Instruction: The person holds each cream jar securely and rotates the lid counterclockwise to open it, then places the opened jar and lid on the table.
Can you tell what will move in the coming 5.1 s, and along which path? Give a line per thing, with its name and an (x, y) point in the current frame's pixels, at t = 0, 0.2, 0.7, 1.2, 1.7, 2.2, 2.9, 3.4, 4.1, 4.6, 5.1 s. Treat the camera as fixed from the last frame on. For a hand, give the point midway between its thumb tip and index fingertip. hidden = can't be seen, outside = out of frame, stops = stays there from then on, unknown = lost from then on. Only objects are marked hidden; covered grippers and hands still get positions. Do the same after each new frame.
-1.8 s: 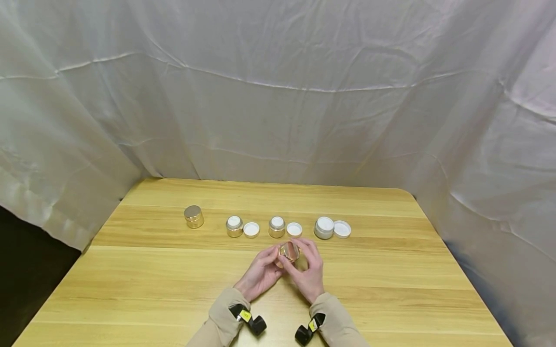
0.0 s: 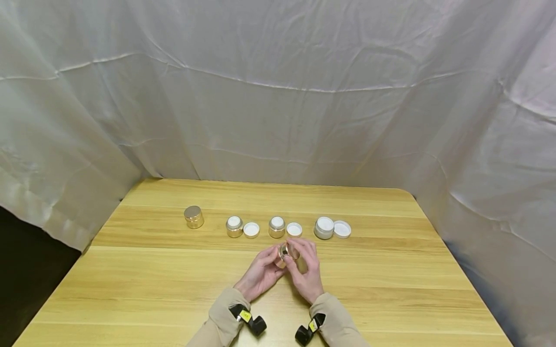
small gold cream jar: (283, 256) (284, 255) (285, 255) (285, 255) (285, 255) (281, 250) (278, 245) stops
small gold lid with white lining: (289, 252) (292, 252) (297, 251) (301, 250) (302, 249) (303, 248) (296, 251) stops
right hand: (288, 249) (290, 247) (295, 248) (299, 246) (300, 243) (299, 243) (294, 252) (294, 250) (295, 248) (298, 245) (302, 242)

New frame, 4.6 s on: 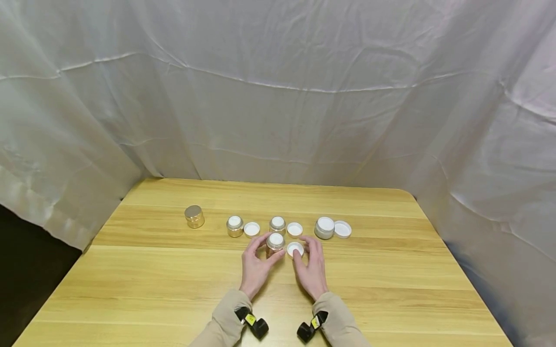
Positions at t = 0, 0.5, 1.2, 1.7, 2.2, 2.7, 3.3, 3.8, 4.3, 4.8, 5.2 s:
left hand: (281, 243) (280, 244) (279, 245) (280, 246) (275, 239) (248, 235) (204, 230) (195, 220) (195, 215) stops

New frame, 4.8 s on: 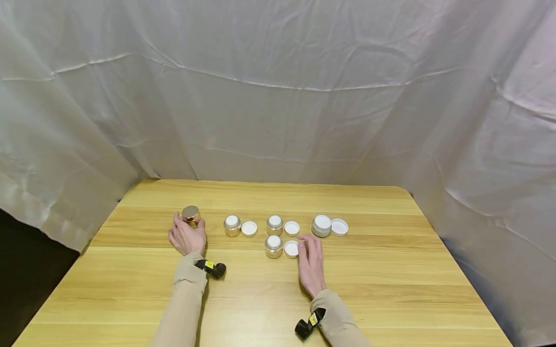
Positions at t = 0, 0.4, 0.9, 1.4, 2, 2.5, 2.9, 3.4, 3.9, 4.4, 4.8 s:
larger gold cream jar: (192, 220) (191, 221) (189, 224) (193, 231) (197, 230) (209, 230) (224, 232) (240, 236) (256, 246) (274, 258) (275, 262)
larger gold lid: (190, 212) (190, 213) (187, 215) (191, 223) (195, 223) (207, 223) (222, 225) (239, 228) (257, 237) (277, 251) (279, 256)
left hand: (190, 216) (189, 216) (189, 219) (196, 226) (203, 227) (216, 229) (230, 230) (245, 235) (259, 242) (277, 253) (276, 253)
right hand: (300, 240) (300, 240) (300, 240) (300, 240) (300, 240) (301, 240) (303, 240) (304, 240) (301, 246) (290, 255) (283, 261)

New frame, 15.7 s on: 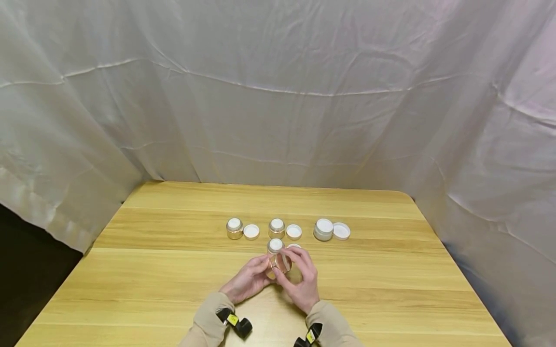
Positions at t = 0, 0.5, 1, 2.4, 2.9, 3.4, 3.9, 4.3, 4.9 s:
larger gold lid: (280, 263) (280, 263) (281, 263) (281, 262) (281, 262) (284, 262) (289, 262) (293, 262) (294, 263)
left hand: (278, 256) (279, 256) (278, 256) (278, 257) (278, 257) (280, 257) (281, 258) (278, 256) (267, 251)
right hand: (279, 260) (279, 261) (279, 258) (277, 258) (278, 262) (282, 259) (286, 257) (289, 259) (292, 258)

